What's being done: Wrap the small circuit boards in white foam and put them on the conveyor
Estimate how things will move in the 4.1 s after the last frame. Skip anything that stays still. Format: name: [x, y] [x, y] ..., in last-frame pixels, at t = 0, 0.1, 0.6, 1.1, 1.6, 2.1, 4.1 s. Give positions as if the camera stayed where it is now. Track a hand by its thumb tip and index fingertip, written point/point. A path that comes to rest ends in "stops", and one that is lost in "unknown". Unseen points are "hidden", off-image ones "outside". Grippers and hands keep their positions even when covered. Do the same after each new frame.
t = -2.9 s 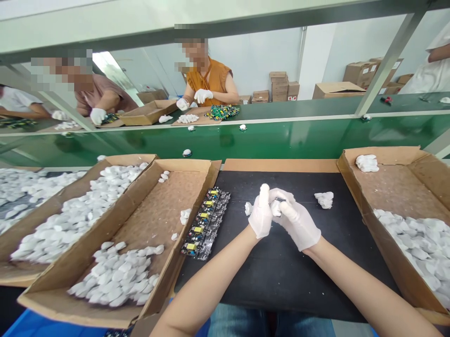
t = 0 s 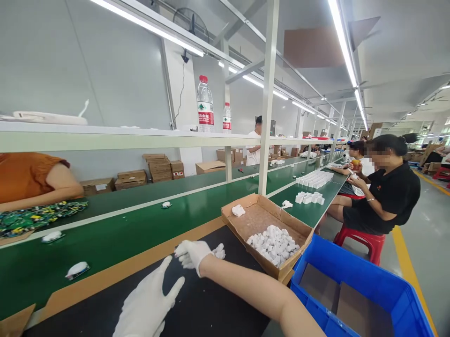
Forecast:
small circuit board with white foam: [176, 253] [177, 248] hidden hidden hidden [182, 221] hidden
right hand: [179, 243]/[173, 257] [177, 239]/[174, 250] [164, 235]/[170, 232] [170, 227]/[176, 225] [175, 229]/[179, 227] [171, 274]/[162, 270] [190, 253]/[180, 243]

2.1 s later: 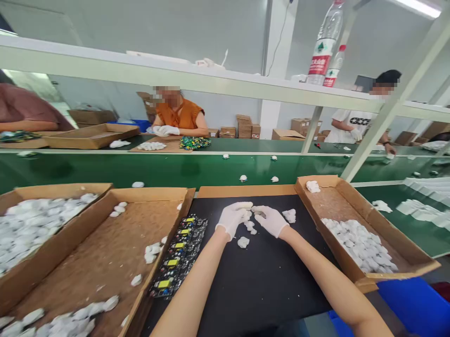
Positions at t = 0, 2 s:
right hand: [258, 216]/[252, 210] [275, 210]/[270, 197]

